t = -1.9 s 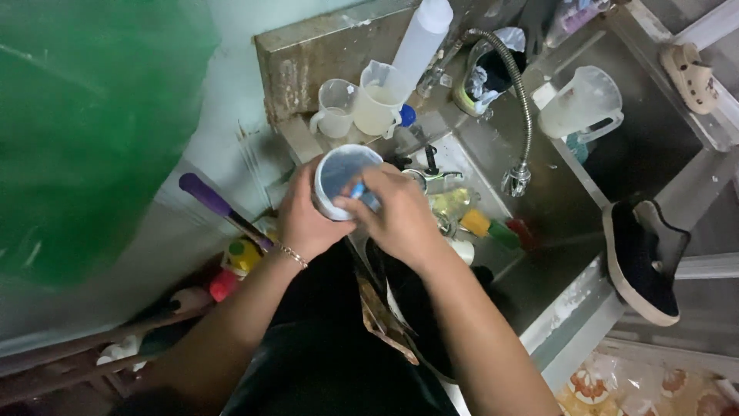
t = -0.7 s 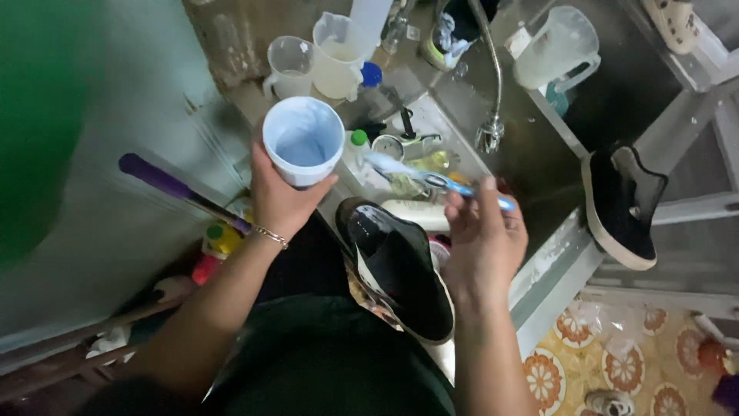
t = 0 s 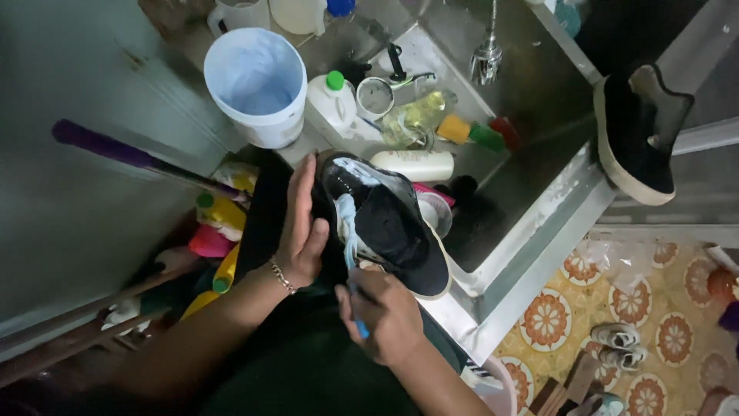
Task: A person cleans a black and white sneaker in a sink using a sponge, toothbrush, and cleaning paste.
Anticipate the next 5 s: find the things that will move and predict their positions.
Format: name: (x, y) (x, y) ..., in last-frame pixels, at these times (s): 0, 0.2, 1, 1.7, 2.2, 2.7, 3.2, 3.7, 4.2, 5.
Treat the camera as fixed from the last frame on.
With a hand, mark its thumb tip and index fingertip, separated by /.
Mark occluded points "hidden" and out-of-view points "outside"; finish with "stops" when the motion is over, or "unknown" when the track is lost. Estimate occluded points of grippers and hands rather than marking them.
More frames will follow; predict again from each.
white tub of blue paste: (259, 88) (259, 88) (259, 88) (259, 88) (259, 88) (259, 88) (259, 88) (259, 88) (259, 88) (281, 109)
blue toothbrush: (352, 266) (348, 287) (347, 286) (374, 274) (368, 289) (382, 294) (375, 273) (371, 237) (357, 228) (302, 113)
left hand: (321, 224)/(310, 163) (320, 217)/(311, 162) (325, 213)/(309, 160) (338, 235)/(338, 229) (329, 237)/(336, 229) (327, 238)/(333, 228) (329, 237)/(316, 189) (331, 237)/(318, 187) (334, 239)/(321, 186) (302, 127)/(224, 45)
right hand: (338, 288)/(357, 306) (330, 327)/(341, 333) (328, 334)/(345, 339) (375, 322)/(374, 305) (382, 346)/(371, 334) (398, 334)/(393, 331) (382, 297)/(372, 290) (384, 247)/(373, 249) (365, 235)/(361, 229) (280, 120)/(270, 120)

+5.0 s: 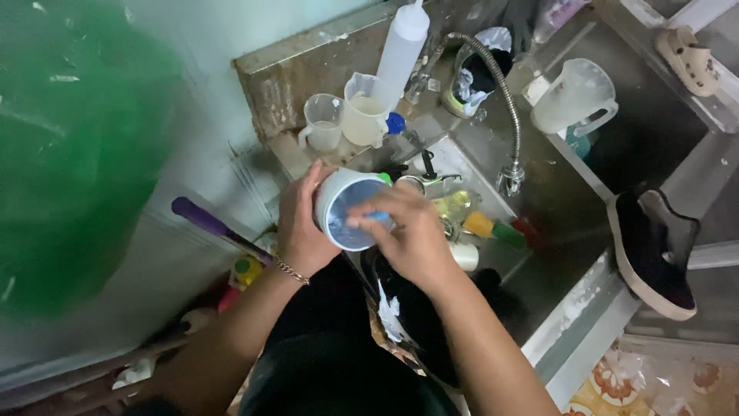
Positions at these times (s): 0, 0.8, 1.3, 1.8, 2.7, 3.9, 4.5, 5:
white tub of blue paste: (350, 208) (357, 207) (329, 190) stops
blue toothbrush: (372, 216) (398, 226) (459, 285) (440, 270) (426, 279) (428, 279) (426, 304) (432, 259)
black sneaker with white sole: (406, 312) (406, 312) (406, 312) (406, 312) (403, 315) (412, 312) (423, 314) (416, 309)
left hand: (360, 221)/(317, 161) (369, 226)/(316, 178) (353, 232)/(287, 177) (337, 235)/(274, 195) (362, 259)/(369, 243) (369, 261)/(370, 239) stops
right hand: (354, 219)/(348, 220) (426, 220)/(422, 219) (504, 294)/(493, 297) (425, 263)/(433, 260) (403, 276)/(403, 277) (422, 276)/(418, 279) (413, 297)/(408, 299) (434, 254)/(441, 255)

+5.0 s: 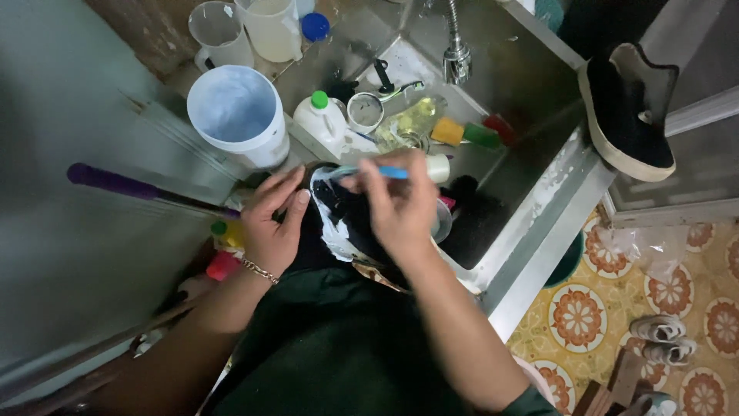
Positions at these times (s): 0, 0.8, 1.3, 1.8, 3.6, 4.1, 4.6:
blue toothbrush: (360, 171) (363, 222) (413, 225) (398, 191) (539, 196) (533, 195) (528, 194)
black sneaker with white sole: (364, 229) (371, 232) (371, 230) (377, 230) (735, 25) (716, 25) (714, 34)
left hand: (305, 191)/(300, 168) (305, 189)/(302, 167) (311, 192)/(302, 167) (312, 193)/(303, 170) (731, 60)/(686, 15) (738, 57)/(689, 25) (716, 77)/(691, 6)
right hand: (361, 164)/(369, 164) (361, 222)/(352, 225) (389, 224)/(399, 234) (407, 202)/(414, 213) (543, 205)/(530, 204) unknown

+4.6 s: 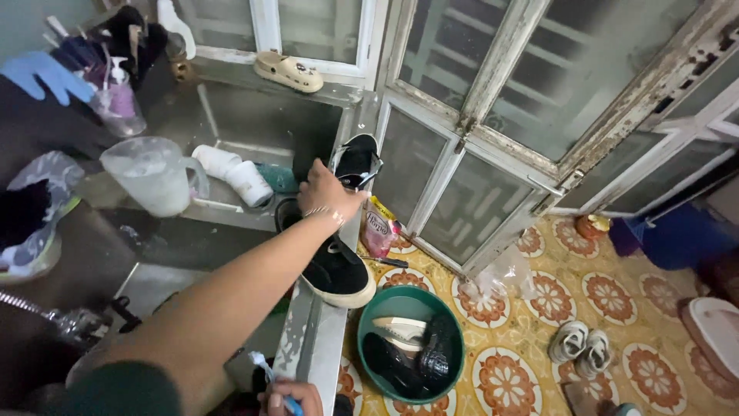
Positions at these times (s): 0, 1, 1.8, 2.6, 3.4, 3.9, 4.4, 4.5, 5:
blue toothbrush: (277, 385) (303, 391) outside outside outside outside outside outside outside
black sneaker with white sole: (357, 163) (355, 178) stops
black sneaker with white sole: (331, 263) outside outside outside outside stops
left hand: (367, 194)/(316, 160) (114, 385)/(106, 388) outside outside outside outside outside outside outside
right hand: (278, 388)/(275, 392) (319, 385)/(319, 375) outside outside outside outside outside outside outside

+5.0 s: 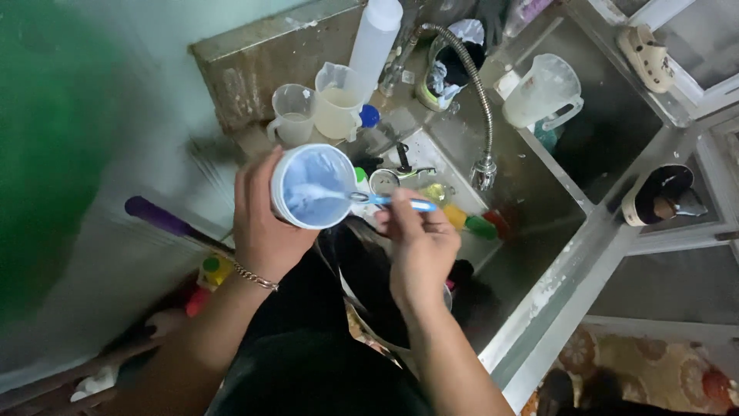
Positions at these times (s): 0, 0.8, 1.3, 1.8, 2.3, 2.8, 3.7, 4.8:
white tub of blue paste: (314, 186) (295, 170) (298, 171) (298, 171) (298, 171) (298, 171) (299, 170) (313, 201)
blue toothbrush: (365, 198) (359, 293) (374, 279) (379, 254) (381, 227) (380, 236) (427, 203) (351, 221)
black sneaker with white sole: (372, 284) (372, 284) (372, 284) (391, 276) (385, 278) (380, 274) (373, 275) (373, 275)
left hand: (330, 205)/(283, 151) (317, 215)/(248, 155) (312, 229)/(251, 172) (331, 253)/(328, 218) (335, 250)/(331, 214) (334, 250)/(331, 216) (325, 221)/(268, 152) (319, 194)/(300, 166)
right hand: (397, 193)/(395, 195) (353, 315)/(359, 311) (372, 291)/(373, 285) (379, 252)/(378, 252) (382, 224)/(382, 224) (369, 232)/(367, 235) (477, 211)/(470, 211) (367, 219)/(363, 213)

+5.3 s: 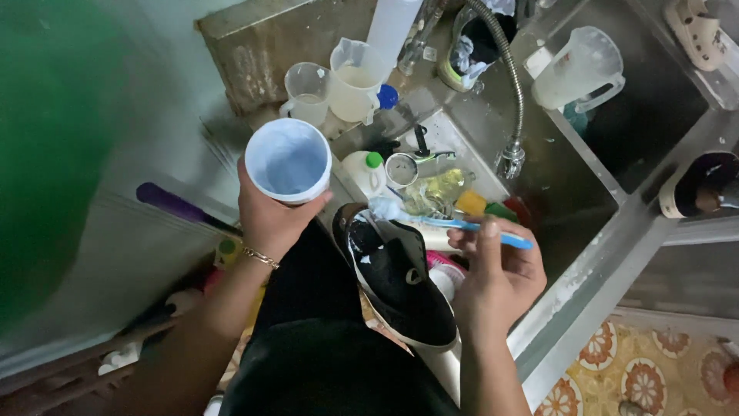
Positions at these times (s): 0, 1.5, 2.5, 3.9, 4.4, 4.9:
white tub of blue paste: (288, 162) (295, 160) (295, 160) (315, 177) (319, 200) (329, 188)
blue toothbrush: (450, 223) (426, 231) (429, 214) (358, 201) (357, 218) (376, 214)
black sneaker with white sole: (395, 276) (411, 280) (412, 283) (387, 303) stops
left hand: (330, 187)/(257, 147) (352, 256)/(330, 223) (355, 253)/(333, 218) (337, 192)/(296, 140) (333, 204)/(296, 175) (331, 184)/(297, 143)
right hand: (490, 223)/(488, 221) (436, 221)/(454, 221) (434, 201)/(450, 204) (367, 216)/(361, 216) (364, 248)/(358, 240) (413, 222)/(411, 213)

